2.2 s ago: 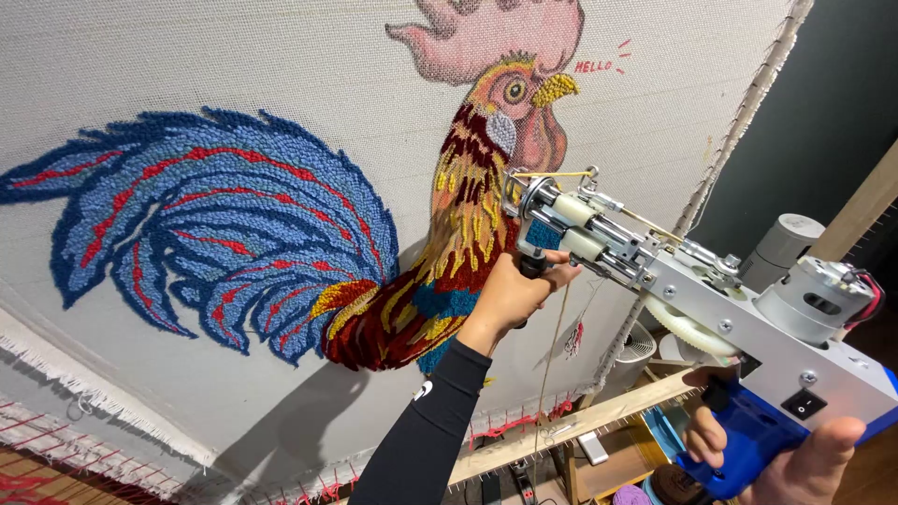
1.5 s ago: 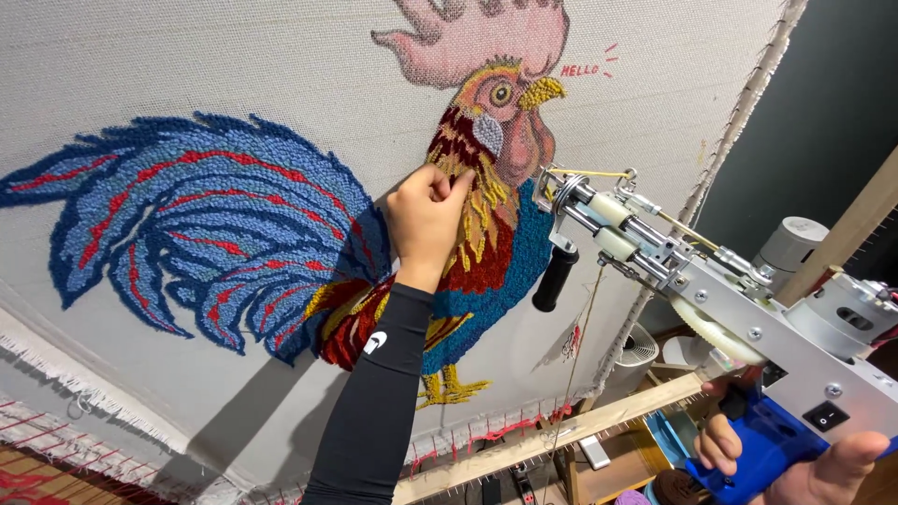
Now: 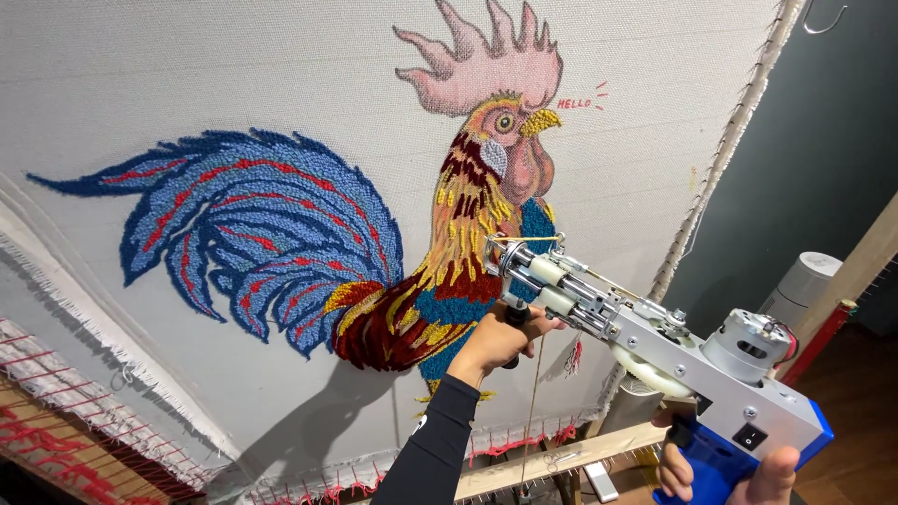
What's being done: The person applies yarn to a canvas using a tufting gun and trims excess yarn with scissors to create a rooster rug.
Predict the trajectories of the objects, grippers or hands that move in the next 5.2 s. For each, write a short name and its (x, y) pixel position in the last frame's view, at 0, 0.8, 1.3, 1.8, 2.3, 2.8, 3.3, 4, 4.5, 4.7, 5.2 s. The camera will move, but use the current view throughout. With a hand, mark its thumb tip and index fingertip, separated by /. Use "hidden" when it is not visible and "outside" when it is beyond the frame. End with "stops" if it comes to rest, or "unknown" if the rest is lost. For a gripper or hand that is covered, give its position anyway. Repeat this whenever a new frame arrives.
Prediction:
silver and blue tufting gun: (666, 356) (646, 343) (618, 325) (612, 312) (616, 307) (618, 314) (622, 324) (614, 321) (607, 319) stops
left hand: (553, 321)/(549, 327) (521, 321)/(531, 308) (511, 304)/(515, 310) (509, 297)/(512, 303) (511, 295)/(509, 300) (512, 302)/(508, 309) (513, 310)/(518, 313) (510, 307)/(510, 314) stops
right hand: (798, 452)/(689, 391) (774, 445)/(680, 379) (728, 414)/(643, 375) (709, 396)/(648, 349) (716, 389)/(645, 356) (727, 397)/(657, 360) (730, 406)/(661, 365) (725, 405)/(660, 366) (713, 396)/(655, 354) (712, 396)/(650, 360) (706, 388)/(641, 354)

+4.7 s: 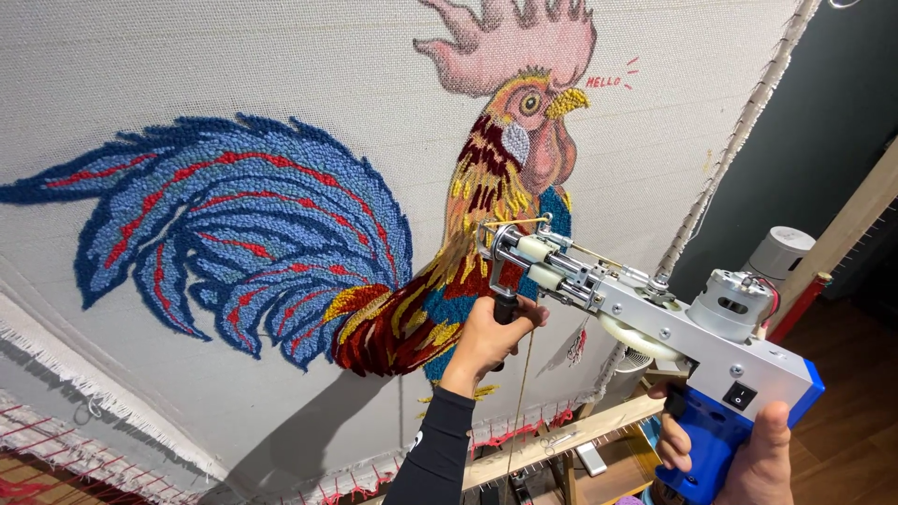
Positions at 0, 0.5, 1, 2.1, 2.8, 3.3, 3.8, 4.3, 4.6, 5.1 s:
silver and blue tufting gun: (654, 320) (651, 316) (624, 301) (592, 293) (599, 288) (601, 287) (613, 295) (670, 312) (687, 317) (652, 323)
left hand: (541, 314)/(542, 318) (542, 311)/(540, 318) (538, 294)/(530, 301) (520, 263)/(515, 268) (515, 260)/(506, 253) (515, 260)/(510, 260) (518, 264)/(515, 251) (554, 277)/(555, 275) (566, 283)/(560, 283) (548, 299)/(548, 305)
right hand: (786, 405)/(692, 360) (781, 398)/(683, 354) (738, 383)/(653, 352) (649, 366)/(604, 357) (670, 359)/(606, 343) (681, 362)/(587, 364) (710, 383)/(593, 370) (807, 425)/(689, 367) (820, 435)/(688, 386) (782, 418)/(677, 373)

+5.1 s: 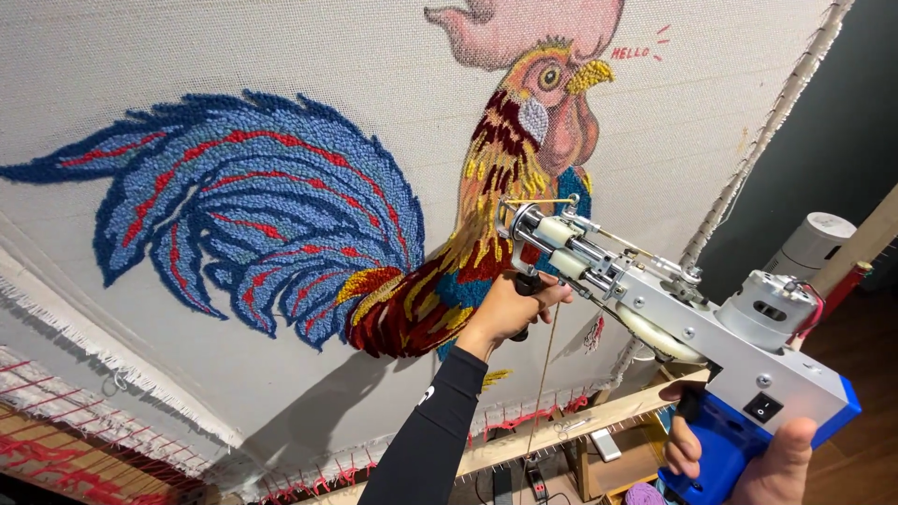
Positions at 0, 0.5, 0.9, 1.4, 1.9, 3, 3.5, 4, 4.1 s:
silver and blue tufting gun: (676, 317) (667, 315) (648, 299) (608, 288) (614, 282) (657, 284) (743, 329) (530, 323) (509, 328)
left hand: (564, 289)/(565, 295) (567, 297)/(560, 301) (558, 285)/(547, 286) (536, 259)/(536, 263) (536, 256)/(536, 269) (549, 254)/(547, 249) (599, 295)/(598, 290) (435, 334)/(433, 332) (422, 338)/(421, 339)
right hand: (818, 425)/(701, 370) (802, 412)/(694, 366) (768, 395)/(676, 350) (675, 368)/(628, 352) (691, 363)/(643, 333) (777, 390)/(661, 344) outside/(756, 365) (704, 269)/(609, 272) (624, 254)/(580, 260)

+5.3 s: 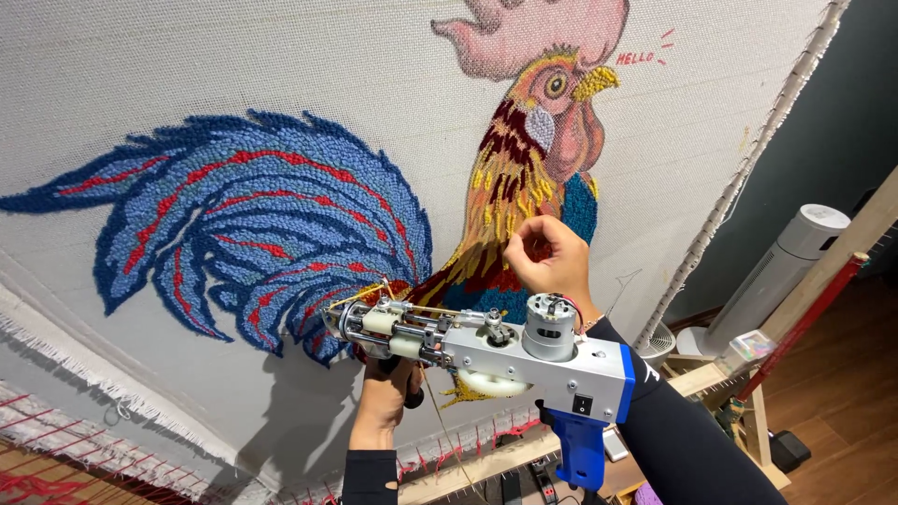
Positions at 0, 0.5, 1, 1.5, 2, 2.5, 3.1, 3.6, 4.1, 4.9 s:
silver and blue tufting gun: (498, 359) (503, 362) (534, 346) (667, 354) (751, 352) (784, 339) (791, 321) (796, 318) (771, 296) (763, 289)
left hand: (414, 350)/(418, 348) (412, 357)/(413, 363) (440, 365)/(440, 374) (545, 361)/(542, 350) (633, 338)/(627, 330) (643, 324)/(641, 315) (641, 319)/(644, 317) (640, 318)/(635, 317) (654, 280)/(628, 287) (650, 274)/(626, 280)
right hand: (513, 236)/(518, 236) (496, 244)/(502, 214) (643, 299)/(583, 314) (765, 388)/(681, 400) (875, 414)/(752, 397) outside/(766, 389) outside/(785, 375) outside/(789, 374) outside/(783, 357) (891, 369)/(796, 342)

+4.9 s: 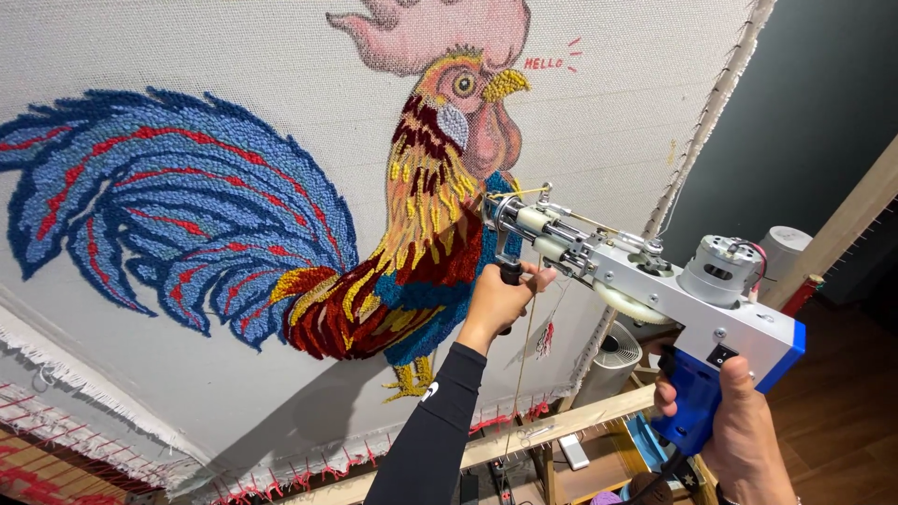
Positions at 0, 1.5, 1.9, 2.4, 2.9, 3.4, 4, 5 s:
silver and blue tufting gun: (648, 289) (561, 271) (578, 265) (693, 282) (703, 295) (702, 293) (708, 294) (679, 297)
left hand: (553, 273)/(539, 281) (502, 239)/(500, 240) (508, 237)/(509, 240) (545, 274)/(559, 274) (515, 230)/(517, 234) (488, 199)/(474, 197) (490, 207)/(482, 213) (503, 256)/(495, 263)
right hand: (739, 360)/(684, 341) (564, 355)/(579, 324) (593, 351)/(610, 313) (743, 359)/(719, 334) (758, 366)/(727, 347) (757, 368)/(720, 351) (765, 375)/(724, 354) (739, 370)/(716, 345)

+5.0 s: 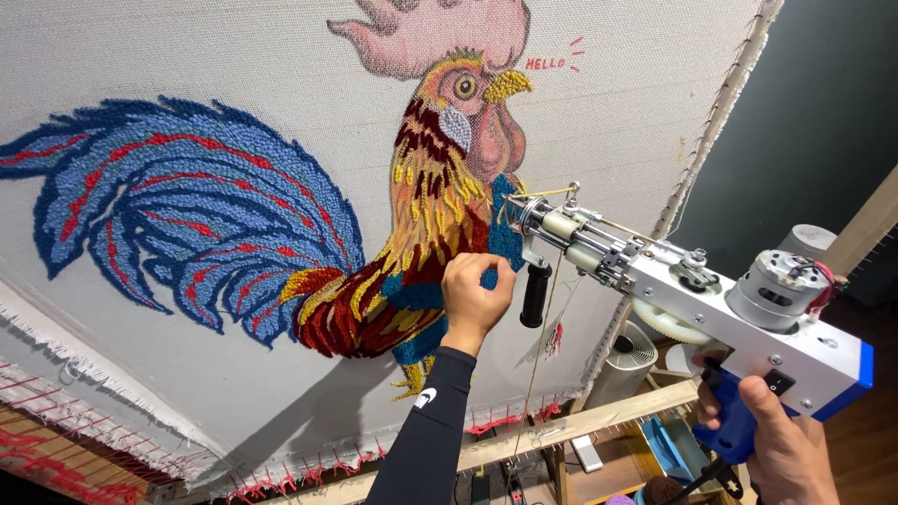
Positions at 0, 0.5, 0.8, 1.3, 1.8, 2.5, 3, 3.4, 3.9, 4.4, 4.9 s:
silver and blue tufting gun: (688, 300) (693, 303) (689, 303) (673, 298) (675, 303) (667, 296) (651, 288) (594, 278) (579, 270) (577, 265) (565, 268)
left hand: (507, 259)/(500, 265) (488, 202)/(485, 207) (516, 271)/(516, 248) (565, 280)/(569, 281) (558, 287)/(558, 294) (560, 277)/(555, 292) (556, 270)/(549, 288) (530, 252)/(531, 263) (521, 246)/(514, 258) (517, 243)/(514, 248) (514, 243)/(513, 252)
right hand: (749, 376)/(728, 350) (749, 378)/(739, 354) (747, 378)/(731, 355) (726, 370)/(702, 356) (729, 372)/(701, 358) (721, 361)/(707, 343) (700, 353)/(692, 337) (606, 354)/(633, 333) (584, 348)/(606, 336) (582, 350)/(601, 330) (575, 351)/(595, 326)

